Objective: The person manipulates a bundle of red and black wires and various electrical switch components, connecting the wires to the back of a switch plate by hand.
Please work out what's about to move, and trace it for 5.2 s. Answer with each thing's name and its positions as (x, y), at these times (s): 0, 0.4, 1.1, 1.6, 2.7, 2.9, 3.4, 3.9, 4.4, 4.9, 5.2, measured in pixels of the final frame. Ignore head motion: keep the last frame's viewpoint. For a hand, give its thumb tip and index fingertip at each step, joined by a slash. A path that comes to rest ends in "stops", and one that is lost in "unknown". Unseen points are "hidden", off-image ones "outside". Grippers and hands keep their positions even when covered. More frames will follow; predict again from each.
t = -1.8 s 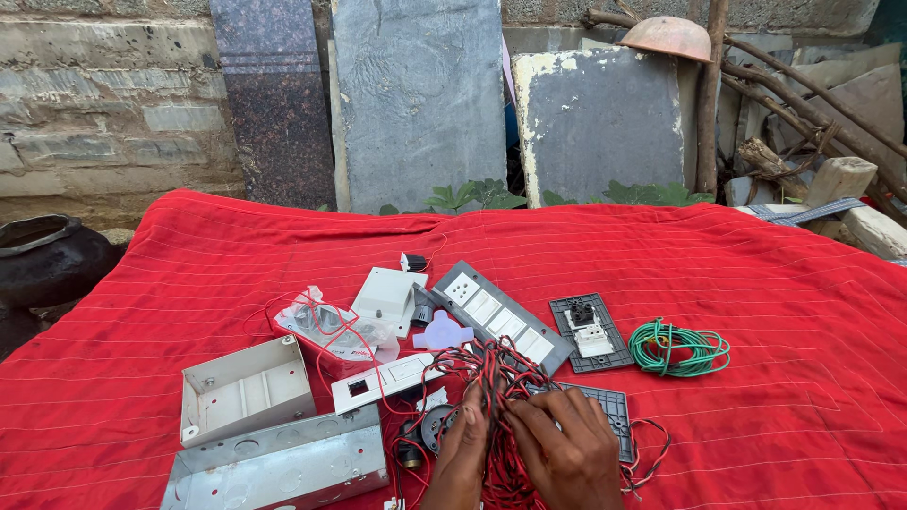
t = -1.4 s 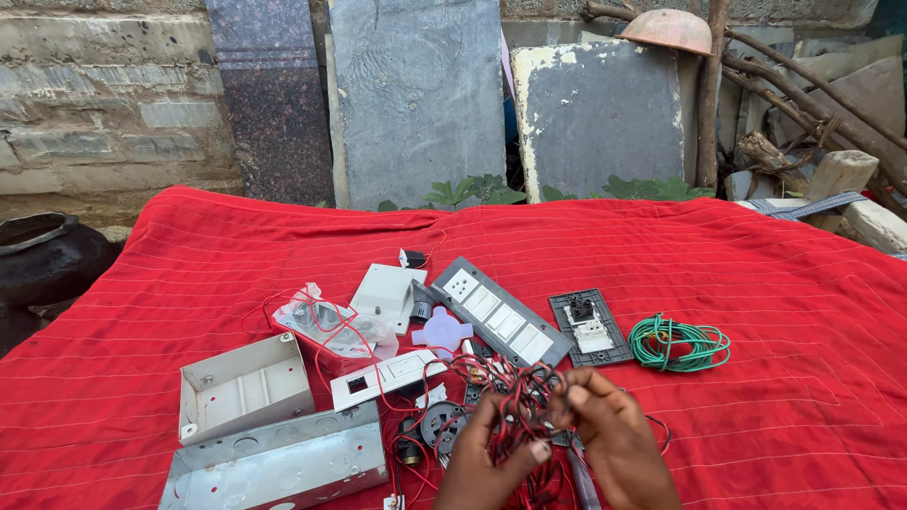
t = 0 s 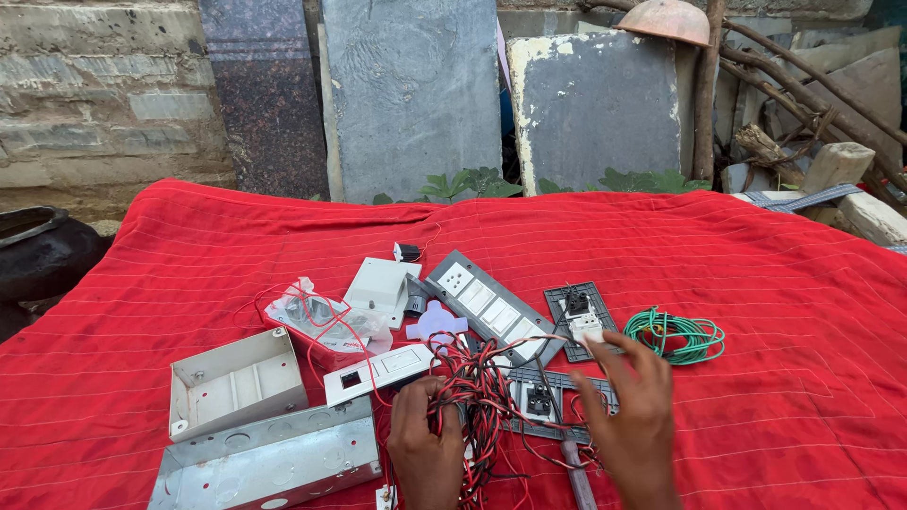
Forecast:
tangled bundle of red and black wires: (472, 404) (468, 404) (431, 406) (450, 404) (440, 410) (433, 410) (453, 408) (493, 428) (471, 414) (507, 433) (513, 441)
left hand: (445, 399)/(438, 390) (446, 400)/(438, 393) (387, 392)/(381, 386) (415, 391)/(406, 391) (396, 400)/(401, 383) (387, 397)/(388, 379) (428, 397)/(423, 375) (464, 411)/(464, 375) (452, 397)/(441, 416) (494, 418)/(491, 403) (501, 450)/(506, 426)
right hand: (578, 377)/(593, 344) (495, 414)/(493, 389) (730, 357)/(719, 349) (506, 430)/(501, 402) (596, 434)/(574, 440) (629, 396)/(610, 404) (489, 422)/(486, 397) (519, 403)/(515, 394) (508, 467)/(508, 465) (548, 408)/(540, 411) (565, 384)/(556, 381)

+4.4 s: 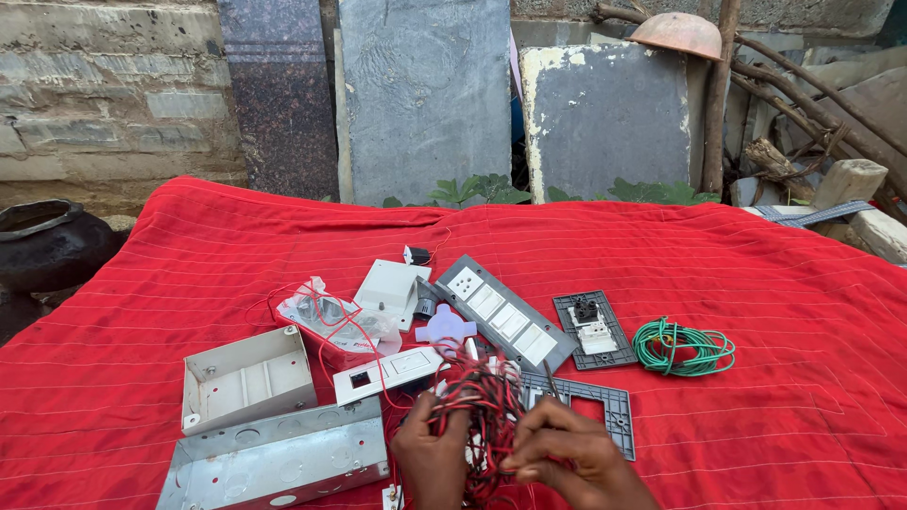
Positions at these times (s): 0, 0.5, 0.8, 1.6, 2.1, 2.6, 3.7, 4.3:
tangled bundle of red and black wires: (482, 418) (517, 438) (523, 447) (361, 390) (412, 397) (439, 418) (480, 420) (486, 422)
left hand: (463, 401)/(451, 419) (504, 423)/(501, 408) (510, 455)/(515, 432) (321, 396)/(307, 377) (363, 407)/(355, 378) (406, 404)/(408, 393) (440, 433)/(461, 424) (439, 431)/(461, 419)
right hand: (519, 472)/(519, 470) (559, 415)/(552, 417) (576, 391)/(567, 388) (753, 368)/(762, 357) (508, 430)/(505, 417) (739, 379)/(728, 379) (570, 399)/(564, 392) (556, 397)/(551, 390)

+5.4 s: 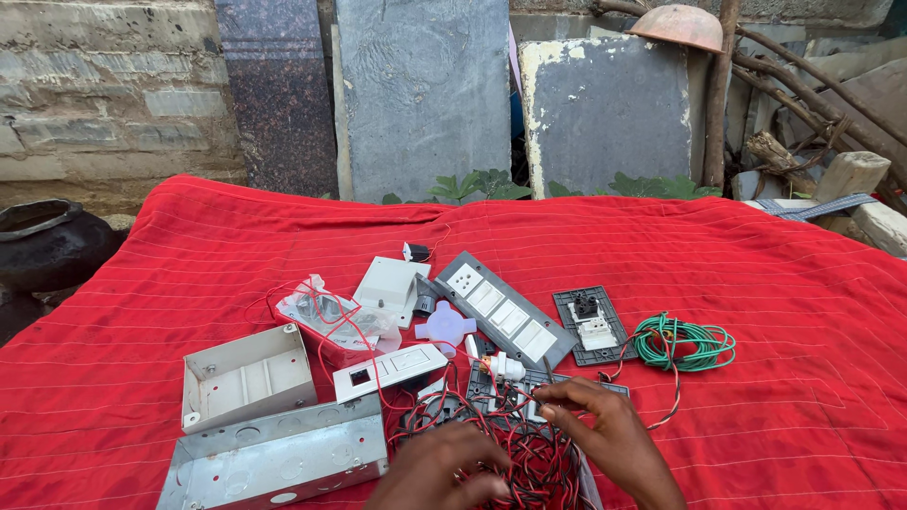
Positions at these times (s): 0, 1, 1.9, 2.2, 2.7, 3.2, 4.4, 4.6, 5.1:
tangled bundle of red and black wires: (522, 462) (468, 409) (458, 407) (454, 409) (445, 426) (444, 426) (501, 439) (485, 443) (498, 443)
left hand: (497, 488)/(498, 469) (426, 382)/(430, 377) (399, 377)/(413, 375) (389, 377)/(406, 376) (390, 378)/(410, 381) (387, 376)/(408, 377) (449, 450)/(465, 457) (458, 411)/(454, 396) (481, 427)/(481, 404)
right hand: (543, 414)/(537, 396) (517, 414)/(527, 370) (533, 414)/(546, 351) (522, 404)/(521, 377) (570, 383)/(557, 364) (590, 398)/(574, 377) (541, 387)/(532, 383) (537, 388)/(529, 386) (527, 395)/(518, 389)

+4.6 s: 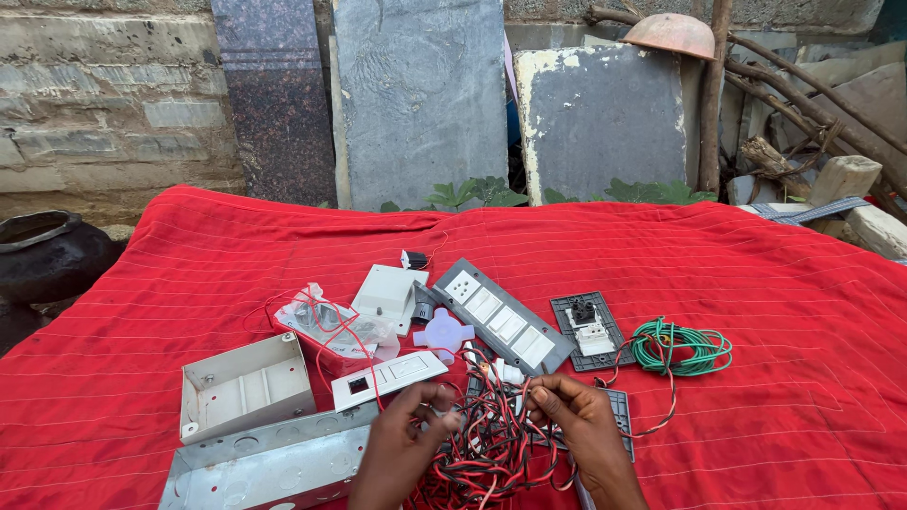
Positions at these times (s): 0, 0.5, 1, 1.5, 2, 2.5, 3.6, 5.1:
tangled bundle of red and black wires: (485, 448) (498, 448) (466, 426) (499, 420) (685, 363) (683, 415) (606, 442) (608, 445)
small white switch module: hidden hidden hidden hidden (422, 492) hidden (479, 471) (349, 385)
left hand: (458, 416)/(454, 401) (481, 431)/(481, 409) (435, 388)/(433, 360) (426, 390)/(431, 360) (528, 449)/(504, 401) (338, 403)/(338, 398) (369, 401)/(376, 372) (359, 395)/(340, 365)
right hand: (537, 392)/(529, 390) (527, 400)/(518, 394) (514, 455)/(514, 378) (513, 401)/(536, 346) (727, 374)/(735, 365) (711, 380)/(719, 360) (490, 498)/(470, 463) (594, 419)/(607, 371)

